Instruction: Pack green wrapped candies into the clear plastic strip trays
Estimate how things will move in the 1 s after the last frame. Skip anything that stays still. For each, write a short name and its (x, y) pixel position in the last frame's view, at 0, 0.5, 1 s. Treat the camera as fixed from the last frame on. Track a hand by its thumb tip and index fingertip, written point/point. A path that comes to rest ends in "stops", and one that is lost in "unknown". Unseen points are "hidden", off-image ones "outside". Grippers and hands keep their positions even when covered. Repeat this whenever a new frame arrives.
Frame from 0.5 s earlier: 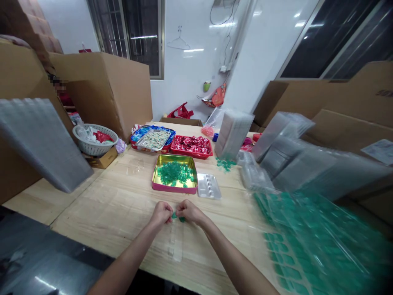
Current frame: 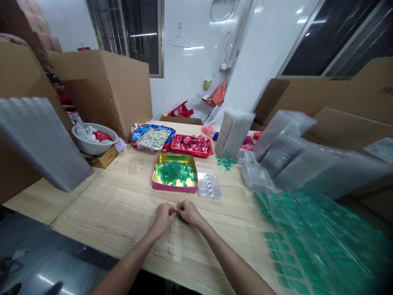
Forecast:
small bunch of green wrapped candies: (178, 214) (188, 217) (184, 222)
left hand: (174, 214)/(177, 213) (174, 212)/(176, 209) (185, 222)/(183, 219)
right hand: (179, 212)/(181, 215) (187, 206)/(188, 210) (184, 209)/(182, 215)

